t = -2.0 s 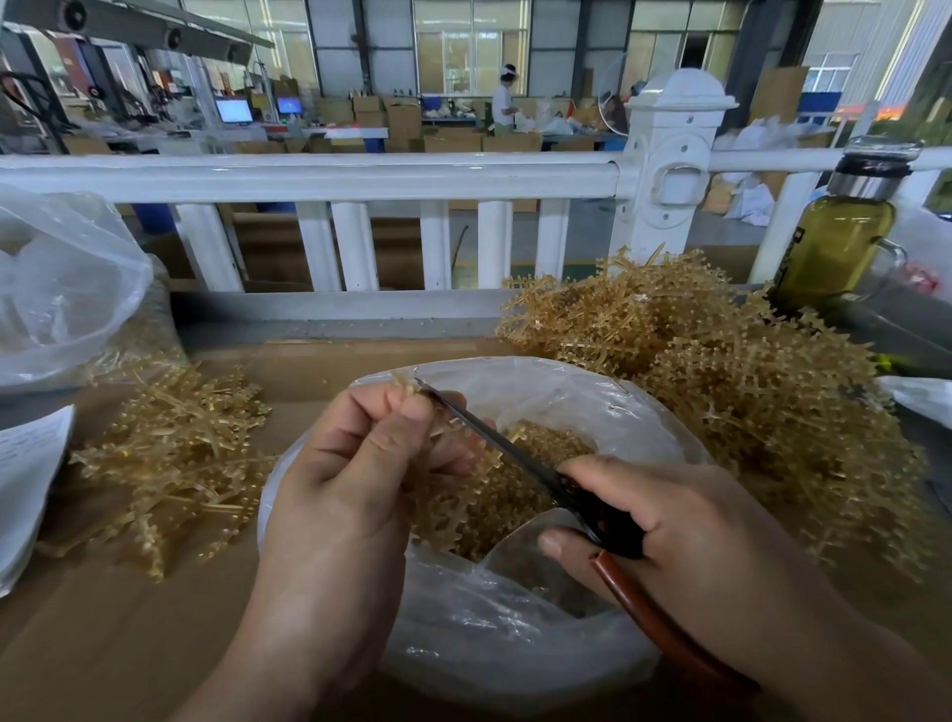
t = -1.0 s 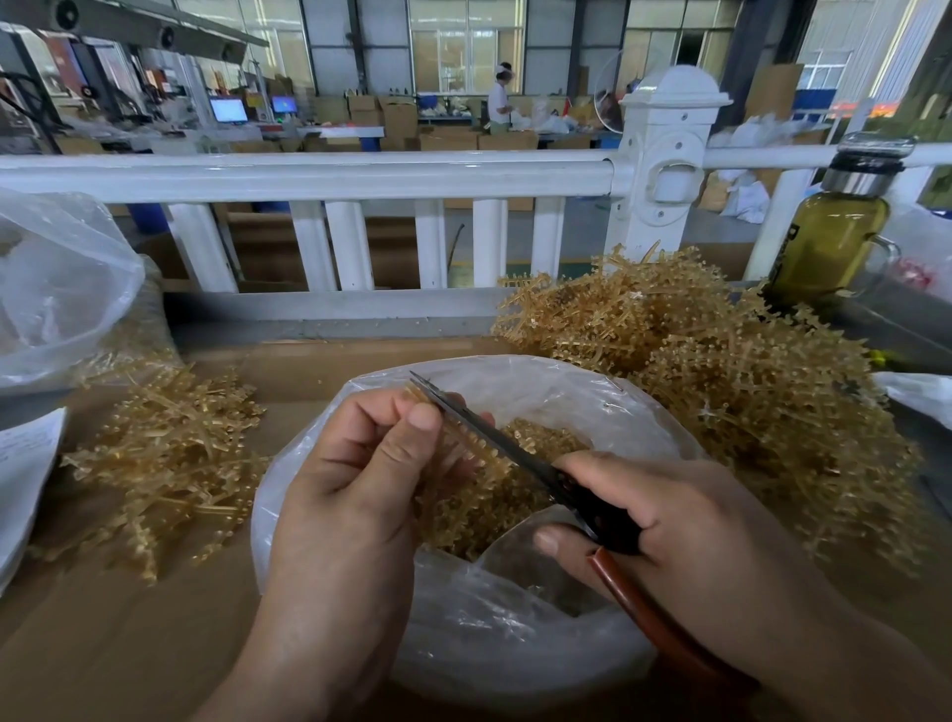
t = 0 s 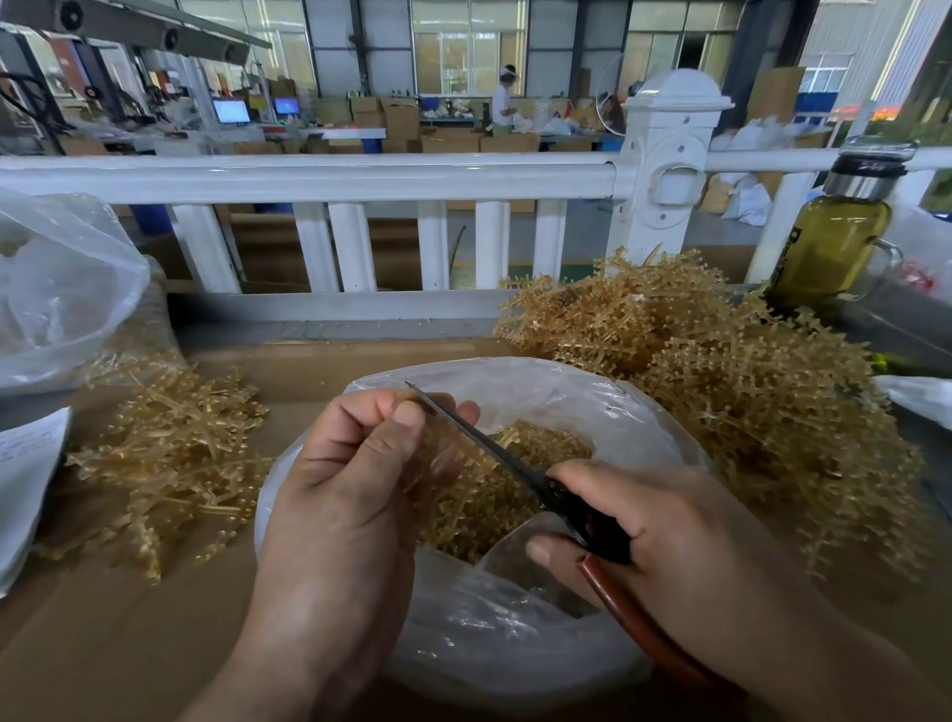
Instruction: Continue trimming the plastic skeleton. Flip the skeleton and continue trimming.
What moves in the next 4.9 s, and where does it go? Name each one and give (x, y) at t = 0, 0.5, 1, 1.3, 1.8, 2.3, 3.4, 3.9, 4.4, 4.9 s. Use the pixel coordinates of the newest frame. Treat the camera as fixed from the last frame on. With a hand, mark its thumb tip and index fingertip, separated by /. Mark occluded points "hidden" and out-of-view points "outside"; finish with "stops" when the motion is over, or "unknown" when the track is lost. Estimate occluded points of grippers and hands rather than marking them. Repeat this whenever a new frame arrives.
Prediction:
scissors with red-brown handles: (568, 505) (567, 501) (568, 499) (570, 502) (569, 504) (567, 505) (649, 432) (656, 428) (663, 424) (658, 432)
amber plastic skeleton sprig: (434, 442) (430, 437) (434, 440) (440, 447) (442, 451) (442, 453) (542, 480) (549, 448) (540, 466) (532, 446)
left hand: (415, 413)/(415, 423) (434, 416)/(428, 430) (436, 419)/(432, 434) (433, 429)/(439, 437) (435, 426)/(438, 440) (432, 426)/(441, 443) (529, 498)/(543, 466) (535, 508)/(535, 481) (523, 564)/(542, 473) (571, 515)/(529, 435)
right hand: (536, 544)/(560, 522) (532, 553)/(551, 508) (531, 547)/(551, 505) (537, 546)/(560, 512) (534, 538)/(556, 525) (529, 544)/(562, 523) (569, 475)/(591, 410) unknown

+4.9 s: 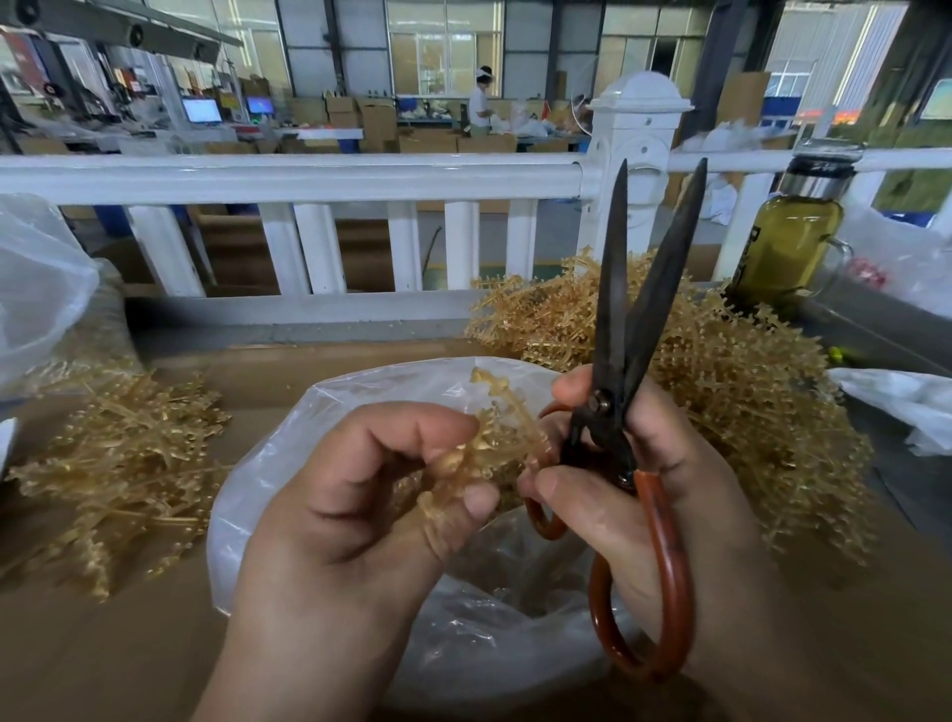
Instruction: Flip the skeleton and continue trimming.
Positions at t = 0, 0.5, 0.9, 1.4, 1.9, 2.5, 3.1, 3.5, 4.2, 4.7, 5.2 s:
scissors with red-brown handles: (608, 429) (581, 444) (617, 429) (618, 419) (544, 484) (515, 500) (526, 510) stops
amber plastic skeleton sprig: (482, 447) (485, 485) (530, 518) (451, 467) (326, 394) (318, 394) (353, 403) stops
left hand: (514, 515)/(476, 436) (498, 526)/(501, 457) (558, 598)/(537, 550) (487, 505)/(466, 496) (367, 419)/(352, 418) (363, 410)/(356, 423) (411, 438)/(406, 450) (412, 445)/(413, 448) (408, 439)/(400, 448) (402, 435)/(402, 442) (400, 438)/(404, 441)
right hand: (531, 500)/(544, 417) (507, 492)/(515, 424) (528, 475)/(548, 394) (560, 434)/(562, 377) (489, 528)/(496, 446) (466, 582)/(478, 471) (477, 573)/(479, 500) (480, 562)/(487, 501) (480, 552)/(492, 496) (488, 540)/(507, 519) (491, 537)/(511, 519)

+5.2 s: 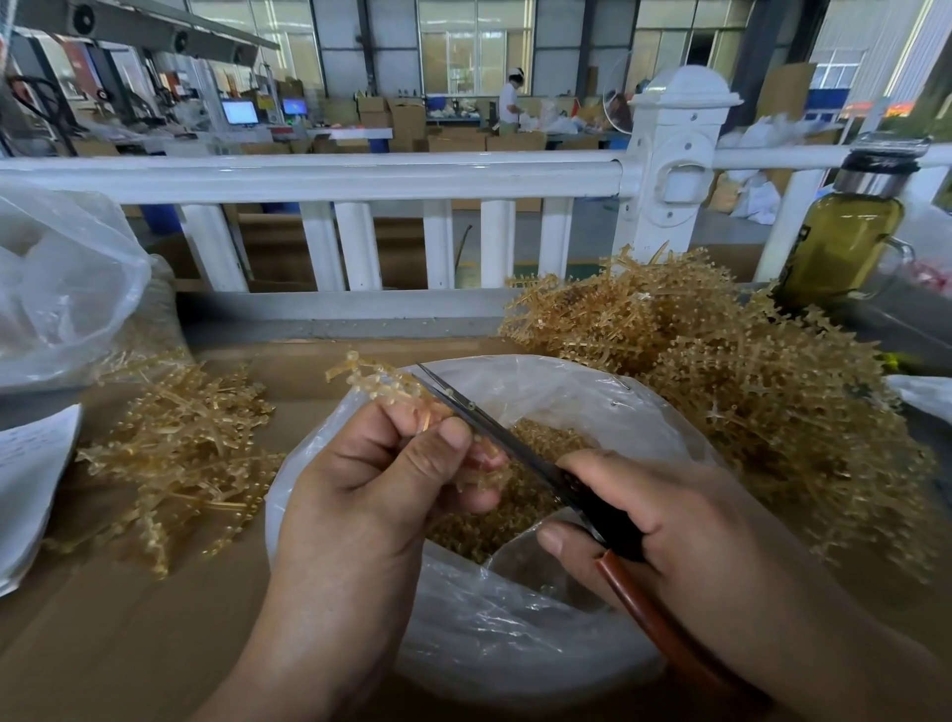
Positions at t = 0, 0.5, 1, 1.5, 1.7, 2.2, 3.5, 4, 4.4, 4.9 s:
amber plastic skeleton sprig: (415, 397) (418, 398) (421, 403) (407, 395) (408, 396) (404, 391) (399, 376) (392, 372) (409, 379) (411, 382)
left hand: (458, 432)/(460, 435) (462, 434)/(457, 445) (456, 439)/(455, 449) (441, 422)/(438, 441) (438, 423)/(440, 444) (453, 428)/(437, 444) (406, 407)/(395, 401) (397, 400)/(389, 398) (411, 415)/(400, 405) (417, 413)/(413, 411)
right hand: (547, 533)/(561, 517) (549, 532)/(578, 526) (552, 539)/(571, 517) (558, 541)/(582, 519) (557, 537)/(588, 524) (556, 541)/(579, 519) (538, 548)/(545, 497) (536, 553)/(550, 513) (535, 551)/(548, 518) (544, 535)/(568, 523)

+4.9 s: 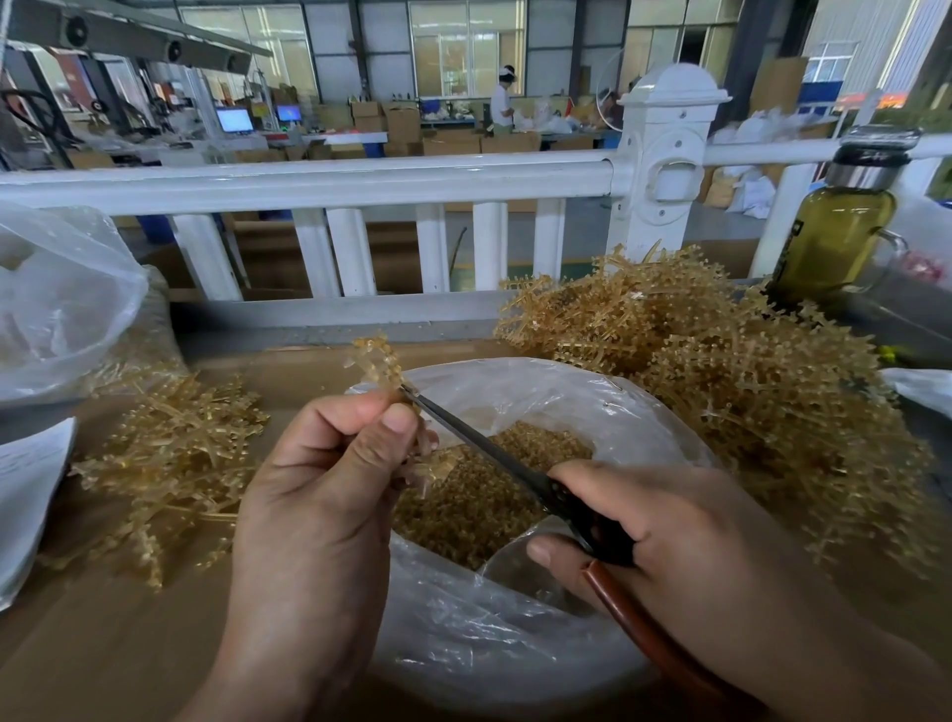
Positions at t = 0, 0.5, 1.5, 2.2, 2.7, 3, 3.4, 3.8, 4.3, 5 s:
amber plastic skeleton sprig: (396, 390) (394, 390) (456, 452) (455, 452) (455, 449) (456, 450) (455, 451) (459, 453) (459, 467) (478, 482)
left hand: (403, 421)/(398, 419) (431, 419)/(397, 418) (418, 422)/(430, 446) (415, 422)/(436, 443) (412, 419)/(422, 444) (415, 421)/(425, 446) (413, 419)/(431, 446) (396, 412)/(417, 416) (407, 408)/(412, 421) (437, 432)/(436, 437)
right hand: (532, 541)/(558, 527) (533, 555)/(553, 525) (529, 545)/(558, 517) (544, 535)/(561, 520) (539, 536)/(576, 531) (542, 540)/(586, 537) (539, 540)/(583, 538) (534, 543)/(560, 520) (522, 559)/(540, 513) (546, 548)/(538, 499)

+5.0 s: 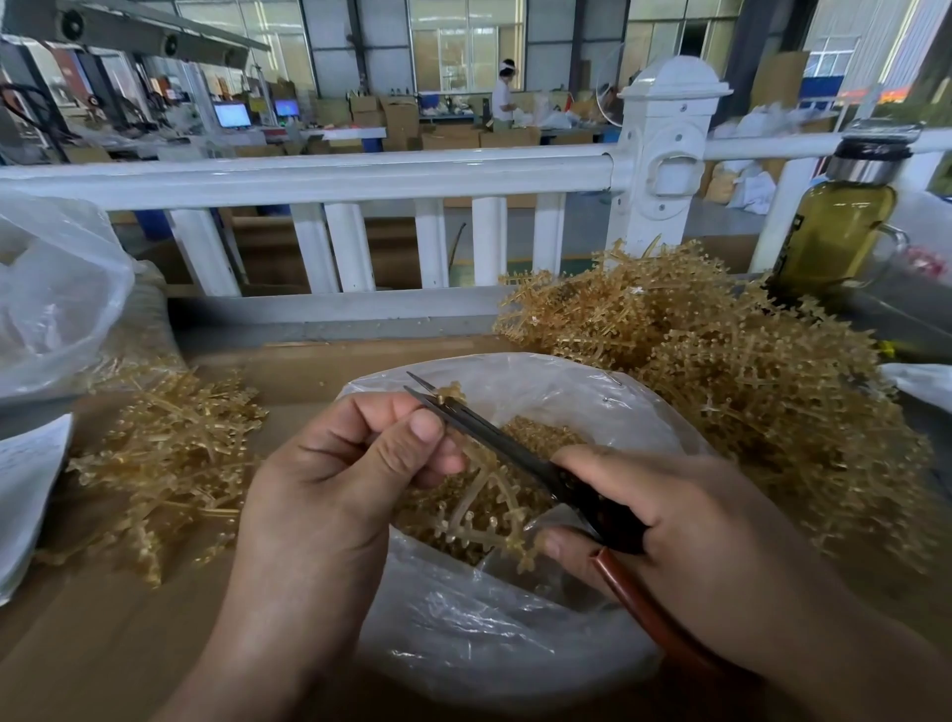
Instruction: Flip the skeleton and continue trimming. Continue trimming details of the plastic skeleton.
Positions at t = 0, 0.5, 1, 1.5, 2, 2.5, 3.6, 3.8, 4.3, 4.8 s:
scissors with red-brown handles: (580, 497) (587, 495) (586, 497) (593, 457) (674, 402) (629, 422) (558, 504) stops
amber plastic skeleton sprig: (479, 476) (480, 480) (477, 481) (477, 479) (553, 421) (430, 384) (329, 332) stops
left hand: (437, 426)/(436, 432) (440, 423)/(442, 429) (433, 424)/(443, 430) (425, 412)/(433, 434) (532, 489)/(538, 457) (434, 419)/(428, 441) (376, 394)/(355, 402) (376, 391)/(355, 404) (373, 402)/(349, 407) (384, 390)/(357, 401)
right hand: (547, 542)/(539, 493) (550, 534)/(558, 503) (558, 527)/(567, 520) (540, 497)/(527, 438) (581, 439)/(611, 380) (581, 462)/(575, 393) (508, 569)/(525, 490) (514, 574)/(526, 486) (516, 580)/(520, 477) (513, 569)/(518, 488)

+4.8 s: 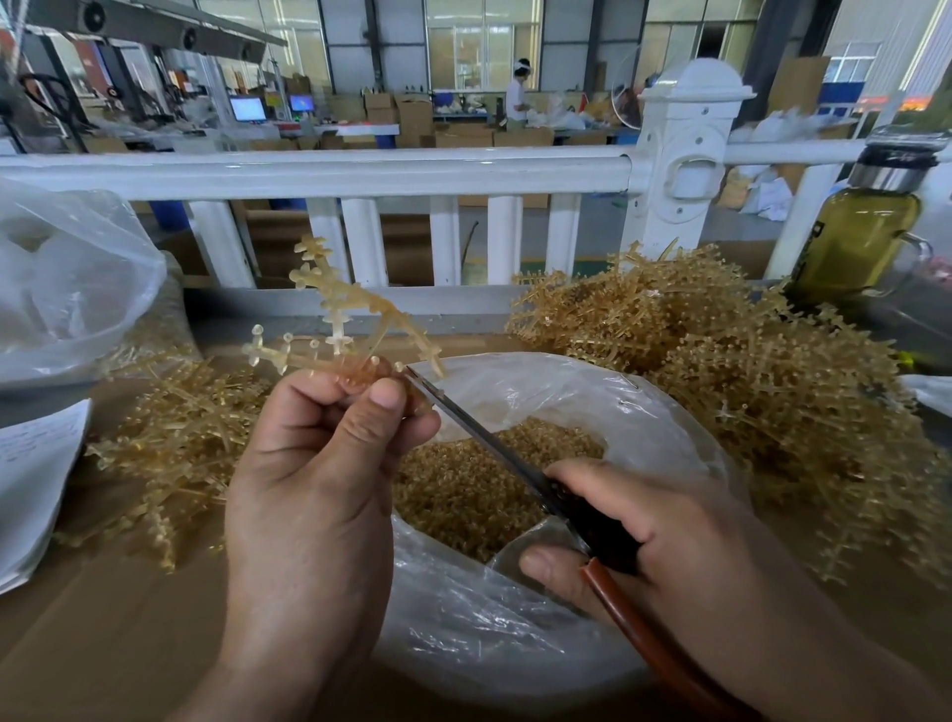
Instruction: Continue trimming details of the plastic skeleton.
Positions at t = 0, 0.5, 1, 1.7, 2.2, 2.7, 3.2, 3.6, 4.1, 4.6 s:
amber plastic skeleton sprig: (347, 323) (346, 326) (355, 321) (377, 331) (381, 331) (397, 339) (397, 341) (399, 355) (425, 365) (421, 365)
left hand: (405, 386)/(379, 395) (393, 395)/(380, 400) (392, 391)/(384, 394) (397, 393)/(389, 400) (417, 389)/(404, 416) (437, 401)/(408, 416) (436, 397)/(407, 413) (387, 384)/(393, 395) (395, 398)/(406, 409) (406, 388)/(411, 407)
right hand: (530, 568)/(534, 487) (533, 556)/(551, 514) (540, 553)/(570, 518) (534, 562)/(546, 506) (532, 567)/(544, 499) (538, 550)/(556, 505) (548, 541)/(566, 515) (537, 560)/(552, 511) (531, 551)/(540, 507) (536, 554)/(559, 525)

